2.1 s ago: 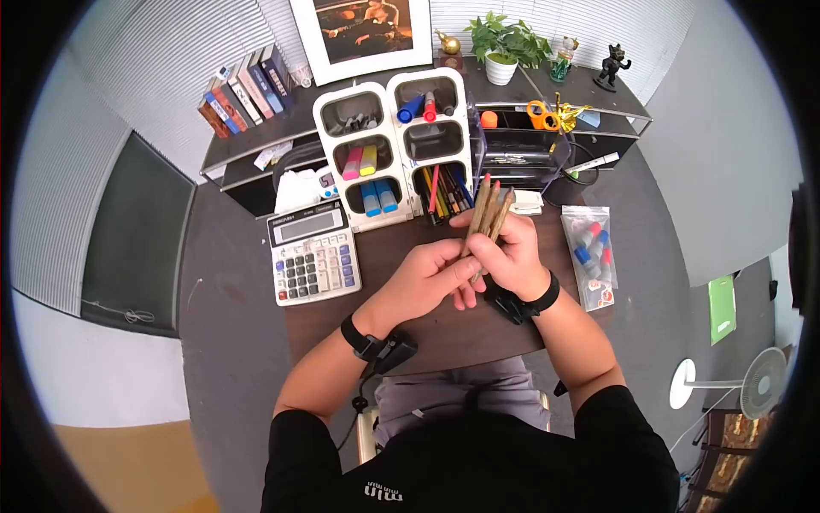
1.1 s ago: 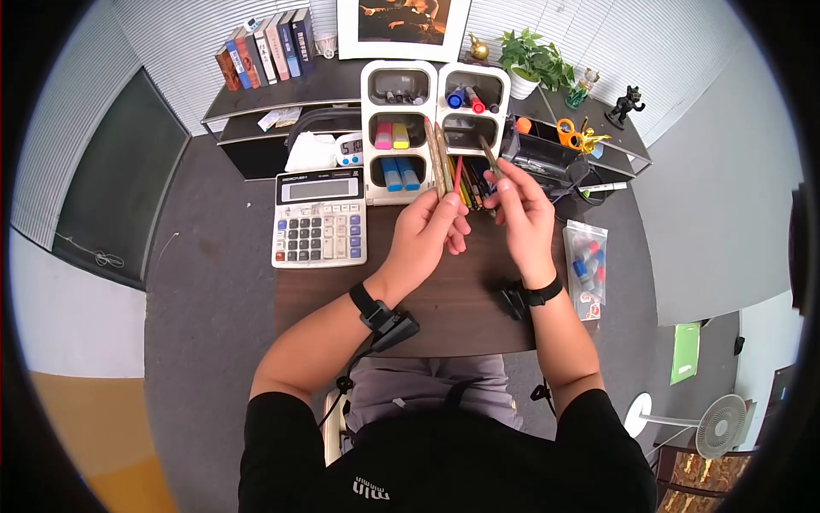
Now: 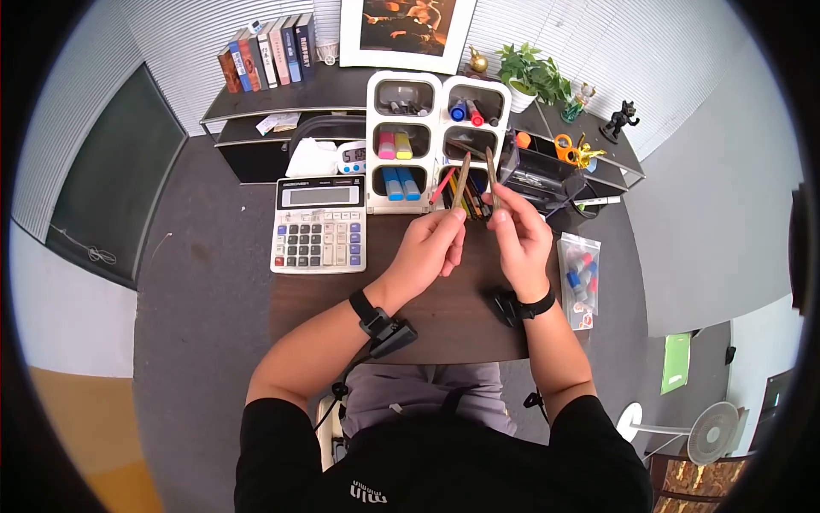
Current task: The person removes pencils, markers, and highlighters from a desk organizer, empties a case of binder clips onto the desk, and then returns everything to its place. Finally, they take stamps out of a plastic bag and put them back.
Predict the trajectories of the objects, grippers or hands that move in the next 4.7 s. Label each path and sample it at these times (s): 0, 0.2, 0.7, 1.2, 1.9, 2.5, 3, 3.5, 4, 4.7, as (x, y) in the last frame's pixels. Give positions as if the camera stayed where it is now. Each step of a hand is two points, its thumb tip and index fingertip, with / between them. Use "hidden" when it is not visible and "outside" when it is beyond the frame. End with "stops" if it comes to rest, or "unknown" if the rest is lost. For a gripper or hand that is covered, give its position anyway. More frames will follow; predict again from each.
tan wooden pencil: (492, 174) (474, 152) (474, 152) (474, 152) hidden hidden hidden hidden hidden hidden
tan wooden pencil: (461, 183) (460, 183) (462, 185) (489, 182) (465, 153) hidden hidden hidden hidden hidden
blue marker: (459, 110) (459, 110) (459, 110) (459, 110) (459, 110) (484, 110) (511, 111) (477, 250) (502, 240) (474, 240)
white marker with red cap: (474, 113) (474, 113) (474, 113) (474, 113) (474, 113) (489, 116) (503, 120) (464, 253) (478, 257) (479, 244)
black marker: (491, 118) (491, 118) (491, 118) (491, 118) (491, 118) hidden hidden (451, 254) (470, 264) (464, 251)
left hand: (457, 210)/(459, 243) (456, 208)/(458, 242) (469, 219)/(462, 253) (462, 214)/(458, 248) (439, 201)/(446, 218) (443, 199)/(450, 218) (467, 222)/(472, 231) (492, 270)/(495, 266) (494, 276)/(485, 264) (492, 260)/(494, 251)
right hand: (492, 211)/(496, 184) (499, 191)/(502, 160) (480, 238)/(466, 208) (486, 219)/(494, 190) (507, 199)/(507, 170) (472, 131)/(451, 112) (546, 148)/(555, 122) (491, 294)/(498, 272) (488, 302)/(489, 291) (481, 307)/(481, 297)

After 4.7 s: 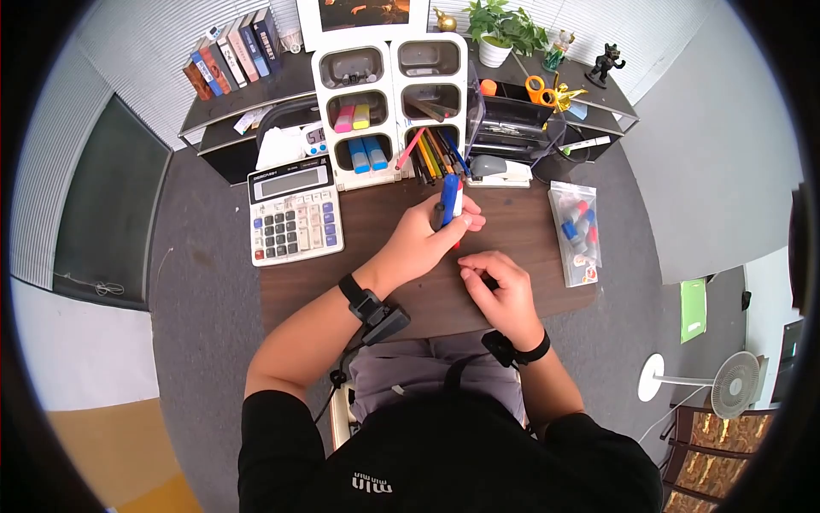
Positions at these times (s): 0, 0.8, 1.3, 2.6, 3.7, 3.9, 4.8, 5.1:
blue marker: (448, 201) (432, 196) (472, 230) (498, 164) (415, 68) stops
white marker with red cap: (459, 205) (447, 212) (493, 232) (485, 237) (473, 216) (497, 126) (441, 67) (438, 67)
black marker: (438, 214) (460, 218) (488, 87) (440, 68) stops
left hand: (471, 220)/(473, 210) (466, 209)/(479, 195) (481, 243)/(494, 225) (471, 257)/(476, 253) (468, 238)/(476, 242) (471, 242)/(482, 224) (474, 242)/(484, 230) (474, 242)/(484, 230)
right hand: (467, 272)/(466, 262) (452, 276)/(464, 264) (518, 128)/(528, 105) (505, 165)/(505, 140) (475, 227)/(478, 207) (526, 135)/(527, 111) (431, 76)/(436, 57) (397, 94)/(390, 62)

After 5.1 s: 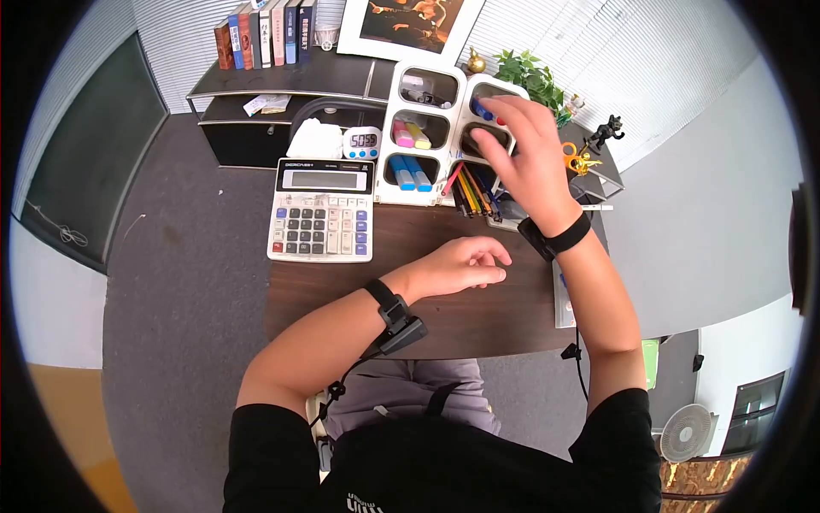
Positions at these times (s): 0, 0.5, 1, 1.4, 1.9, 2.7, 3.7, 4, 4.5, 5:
slim black pen: hidden hidden (505, 231) (495, 250) (490, 244) (483, 112) hidden hidden hidden hidden
white pen with black cap: hidden hidden (517, 249) (490, 275) (475, 274) (473, 267) (449, 102) stops
slim black pen: hidden hidden (501, 259) (482, 272) (483, 286) (499, 280) (494, 285) (482, 296) (445, 88) (440, 98)
left hand: (501, 275)/(507, 267) (501, 273)/(508, 264) (502, 277)/(510, 264) (502, 270)/(500, 267) (495, 260)/(493, 258) (463, 173)/(455, 152) (422, 136)/(416, 125) (485, 305)/(482, 296) (432, 86)/(425, 74) (429, 162)/(442, 137)
right hand: (483, 131)/(489, 102) (443, 115)/(423, 97) (535, 272)/(541, 259) (500, 301)/(506, 282) (485, 308)/(488, 288) (502, 309)/(499, 290) (502, 316)/(497, 299) (497, 323)/(491, 306) (499, 327)/(499, 307) (497, 331)/(496, 314)

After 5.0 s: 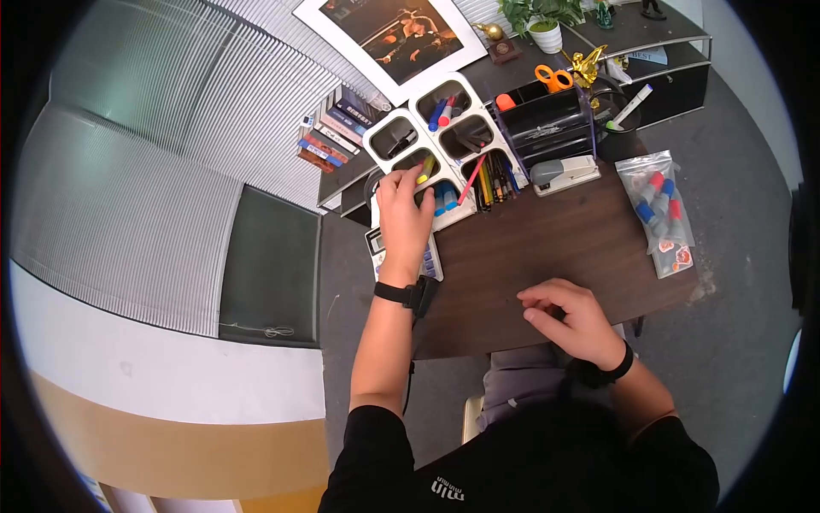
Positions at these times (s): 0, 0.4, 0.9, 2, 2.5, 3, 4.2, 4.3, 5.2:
yellow highlighter: (424, 172) (392, 188) (543, 257) (419, 252) (420, 207) (421, 169) stops
pink highlighter: (405, 186) (398, 196) (552, 273) (548, 271) (550, 278) (554, 285) (407, 176) stops
pair of blue highlighters: (446, 199) (446, 199) (446, 199) (446, 199) (446, 199) (446, 199) hidden hidden (534, 266)
left hand: (428, 190)/(420, 168) (380, 214)/(373, 203) (524, 294)/(526, 275) (418, 295)/(404, 266) (414, 201)/(416, 178) (520, 315)/(517, 290) (442, 215)/(439, 193) (445, 214)/(445, 193) (501, 294)/(503, 276)
right hand: (530, 315)/(526, 298) (527, 319)/(524, 302) (533, 299)/(533, 284) (527, 300)/(534, 298) (529, 302)/(533, 297) (530, 305)/(529, 291) (526, 314)/(519, 298) (527, 312)/(521, 298) (509, 291)/(509, 287)

